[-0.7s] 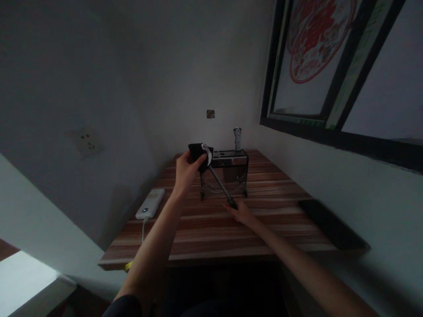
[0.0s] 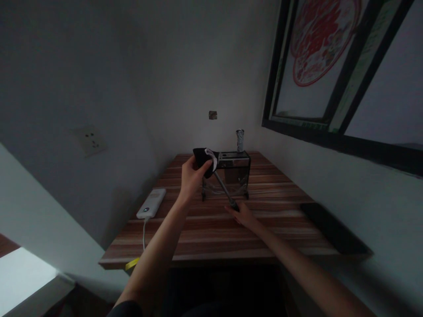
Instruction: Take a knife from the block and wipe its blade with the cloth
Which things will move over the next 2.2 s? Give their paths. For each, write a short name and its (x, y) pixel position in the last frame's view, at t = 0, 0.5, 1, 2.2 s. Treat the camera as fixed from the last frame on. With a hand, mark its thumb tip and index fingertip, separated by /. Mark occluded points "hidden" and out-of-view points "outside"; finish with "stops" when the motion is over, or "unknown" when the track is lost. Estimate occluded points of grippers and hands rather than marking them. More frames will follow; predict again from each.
black cloth with white tag: (206, 161) (219, 174) (228, 191) (223, 188)
long knife with black handle: (223, 186) (227, 189) (222, 176) (215, 174)
left hand: (211, 162)/(208, 158) (223, 174)/(220, 170) (232, 192)/(229, 187) (227, 188)/(222, 183)

